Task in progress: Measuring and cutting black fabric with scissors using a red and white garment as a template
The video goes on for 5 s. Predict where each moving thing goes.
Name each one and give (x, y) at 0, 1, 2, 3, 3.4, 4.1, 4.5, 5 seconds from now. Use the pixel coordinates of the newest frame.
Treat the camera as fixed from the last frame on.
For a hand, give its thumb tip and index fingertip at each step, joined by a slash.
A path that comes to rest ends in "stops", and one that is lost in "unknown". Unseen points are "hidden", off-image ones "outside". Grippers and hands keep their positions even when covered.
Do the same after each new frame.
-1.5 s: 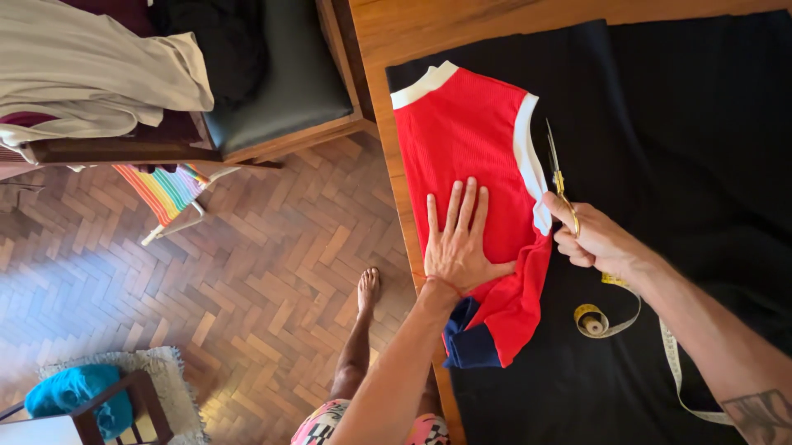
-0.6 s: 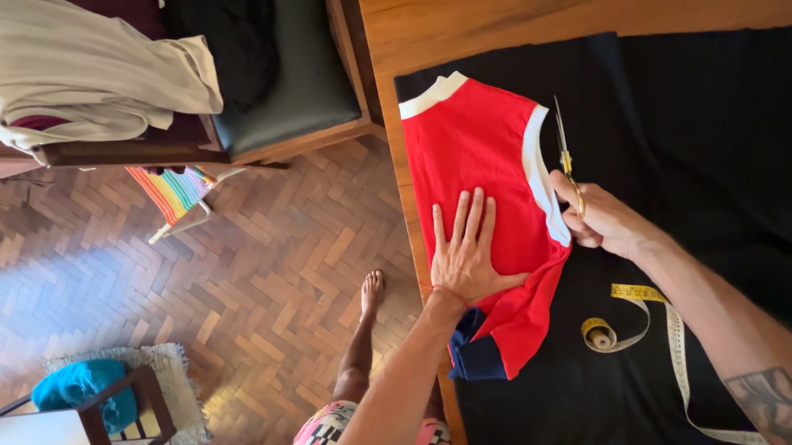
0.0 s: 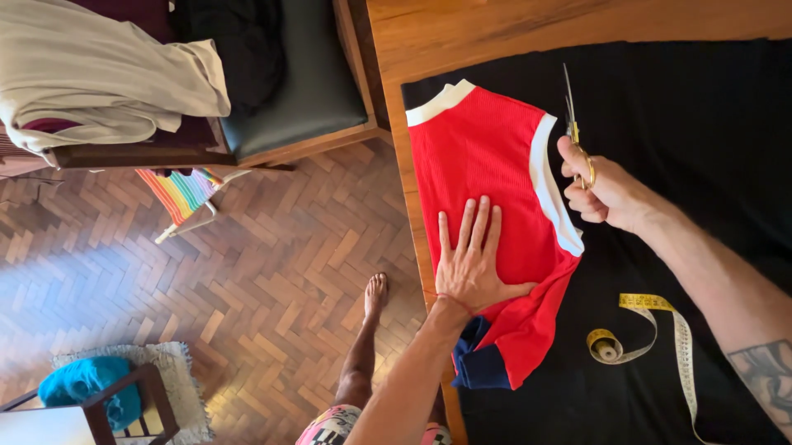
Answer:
gold-handled scissors: (574, 132) (573, 97) (687, 338) outside outside outside outside outside
red garment with white trim: (490, 214) (490, 214) (490, 214) (490, 214) (490, 214) (490, 214) (494, 246) (510, 301)
large black fabric: (705, 210) (705, 210) (705, 210) (791, 345) outside outside stops
yellow measuring tape: (614, 339) (614, 339) (614, 339) (686, 372) (772, 367) (780, 373) stops
left hand: (535, 289)/(492, 207) (537, 294)/(494, 208) (533, 291)/(495, 208) (637, 221)/(658, 133) (752, 204)/(765, 123) (518, 385)/(507, 332) (516, 401)/(506, 350) outside
right hand: (567, 140)/(580, 177) (558, 108)/(576, 137) (632, 329)/(645, 342) outside outside outside outside outside

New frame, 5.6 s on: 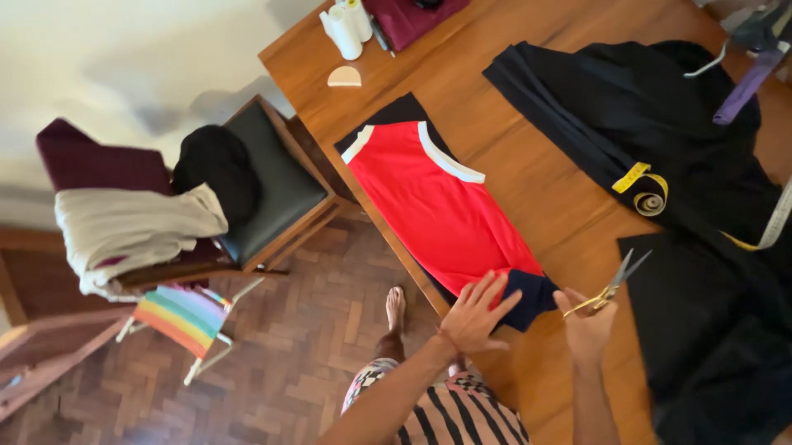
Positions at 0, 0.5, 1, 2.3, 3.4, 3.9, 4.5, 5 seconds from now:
gold-handled scissors: (609, 292) (594, 302) (611, 297) (375, 259) (313, 198) stops
red garment with white trim: (439, 222) (441, 224) (450, 231) (433, 197) (433, 197) (438, 215) (444, 225) (452, 232)
left hand: (505, 347)/(524, 299) (472, 354)/(506, 310) (459, 349)/(490, 317) (345, 152)/(361, 130) (333, 147)/(345, 145) (339, 151)/(347, 150) (375, 129)/(394, 126) (328, 155)/(336, 150)
right hand: (560, 294)/(589, 297) (550, 308)/(581, 319) (569, 300)/(595, 307) (365, 270)/(351, 270) (299, 195)/(289, 210) (300, 197)/(290, 210) (300, 188)/(292, 198) (303, 189)/(291, 207)

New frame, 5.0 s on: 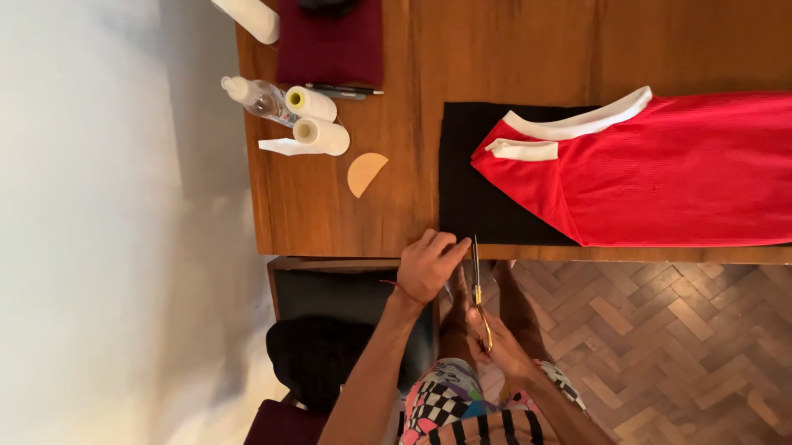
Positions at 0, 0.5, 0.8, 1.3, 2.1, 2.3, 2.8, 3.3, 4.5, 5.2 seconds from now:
gold-handled scissors: (478, 295) (480, 291) (480, 287) (484, 288) (486, 280) (488, 278) (490, 271) (493, 267) (559, 201) (534, 182)
red garment with white trim: (668, 173) (668, 173) (668, 173) (668, 173) (668, 173) (668, 173) (668, 173) (668, 173) (655, 167) (624, 169)
left hand: (462, 253)/(465, 240) (458, 251)/(470, 237) (455, 250)/(469, 235) (459, 248)/(468, 235) (459, 246)/(464, 234) (458, 247)/(464, 235) (459, 242)/(461, 235) (457, 244)/(461, 235) (469, 252)/(456, 239) (468, 211)/(453, 191)
right hand: (472, 307)/(474, 330) (473, 308)/(473, 329) (471, 304)/(473, 323) (471, 307)/(478, 325) (477, 298)/(482, 317) (478, 299)/(486, 318) (486, 289)/(492, 314) (487, 285)/(492, 305) (509, 219)/(535, 200) (506, 221)/(523, 211)

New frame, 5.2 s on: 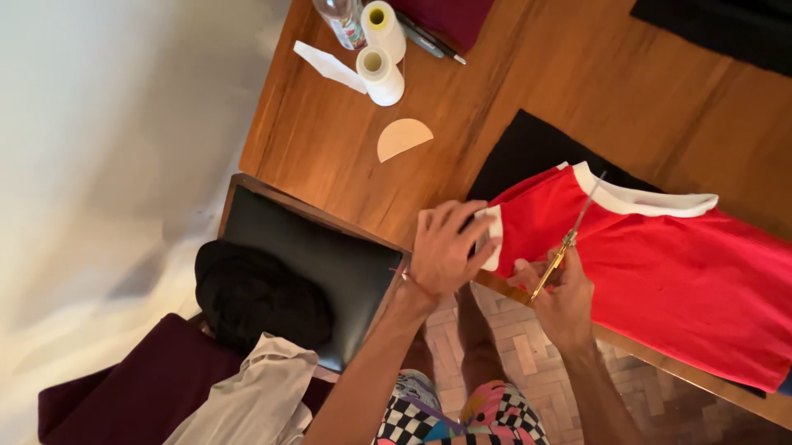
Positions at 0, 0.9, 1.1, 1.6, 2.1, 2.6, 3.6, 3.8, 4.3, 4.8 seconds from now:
gold-handled scissors: (569, 240) (597, 190) (580, 188) (529, 257) (505, 266) (506, 254) (516, 247) (513, 249) (503, 260) (506, 268)
red garment with white trim: (681, 282) (681, 282) (679, 280) (681, 279) (680, 282) (681, 280) (652, 274) stops
left hand: (499, 242)/(495, 214) (484, 221)/(476, 224) (483, 222)/(473, 228) (481, 217)/(478, 215) (481, 222)/(475, 211) (481, 222)/(474, 214) (481, 281)/(482, 266) (479, 283)/(478, 257) (469, 271)/(478, 251) (470, 266)/(475, 251)
right hand: (522, 264)/(542, 261) (556, 202)/(580, 195) (547, 201)/(572, 188) (538, 283)/(524, 295) (515, 281)/(491, 302) (518, 263)/(501, 298) (525, 247)/(515, 286) (519, 252)/(509, 293) (514, 269)/(500, 306) (516, 280)/(510, 320)

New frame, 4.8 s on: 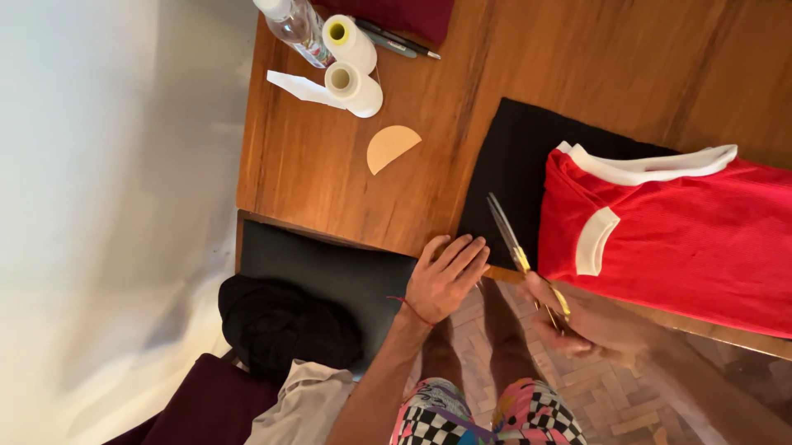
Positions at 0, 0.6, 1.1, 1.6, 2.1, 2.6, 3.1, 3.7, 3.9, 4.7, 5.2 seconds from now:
gold-handled scissors: (521, 260) (520, 319) (505, 312) (500, 295) (503, 290) (507, 282) (514, 274) (519, 261) (519, 258) (514, 229) (565, 214)
small black fabric scrap: hidden hidden hidden hidden hidden hidden hidden hidden hidden (470, 220) (407, 210)
left hand: (484, 264)/(485, 247) (483, 255)/(484, 247) (481, 255)/(480, 245) (480, 257)/(478, 247) (477, 258)/(478, 248) (471, 259)/(477, 249) (475, 261)/(477, 253) (475, 261)/(475, 253) (474, 259)/(475, 254) (474, 258)/(472, 252) (425, 244)/(421, 242)
right hand: (533, 271)/(536, 313) (528, 338)/(509, 363) (502, 334)/(493, 356) (492, 322)/(484, 334) (493, 317)/(488, 332) (502, 311)/(497, 327) (514, 303)/(511, 319) (517, 287)/(524, 311) (523, 281)/(524, 303) (516, 256)/(535, 278) (566, 260)/(566, 266)

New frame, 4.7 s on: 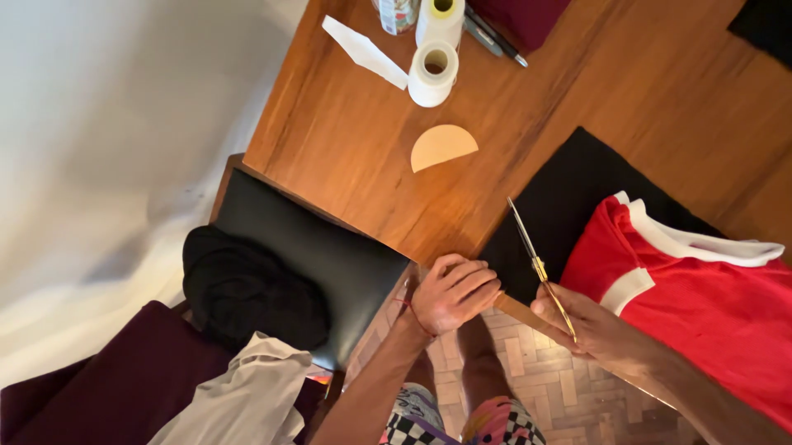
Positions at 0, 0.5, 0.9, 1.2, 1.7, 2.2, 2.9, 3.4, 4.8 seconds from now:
gold-handled scissors: (540, 268) (607, 274) (741, 311) (741, 286) (674, 257) (647, 230) (631, 221) (638, 219) (714, 313)
red garment with white trim: (712, 315) (712, 315) (712, 315) (765, 360) (744, 344) (763, 356) (769, 358) (781, 349) (783, 364)
small black fabric scrap: (497, 247) (435, 219) (424, 213) stops
left hand: (493, 289)/(495, 283) (448, 262)/(446, 260) (547, 326)/(551, 308) (603, 350)/(598, 303) (543, 298)/(491, 251) (525, 284)/(509, 264) (518, 279)/(532, 254) (522, 251)/(517, 245) (514, 271)/(518, 255)
right hand: (536, 298)/(546, 323) (599, 323)/(590, 325) (684, 304)/(725, 292) (678, 286)/(680, 286) (664, 270)/(618, 269) (632, 245)/(594, 252) (623, 242)/(578, 245) (626, 239)/(581, 240) (636, 310)/(659, 330)

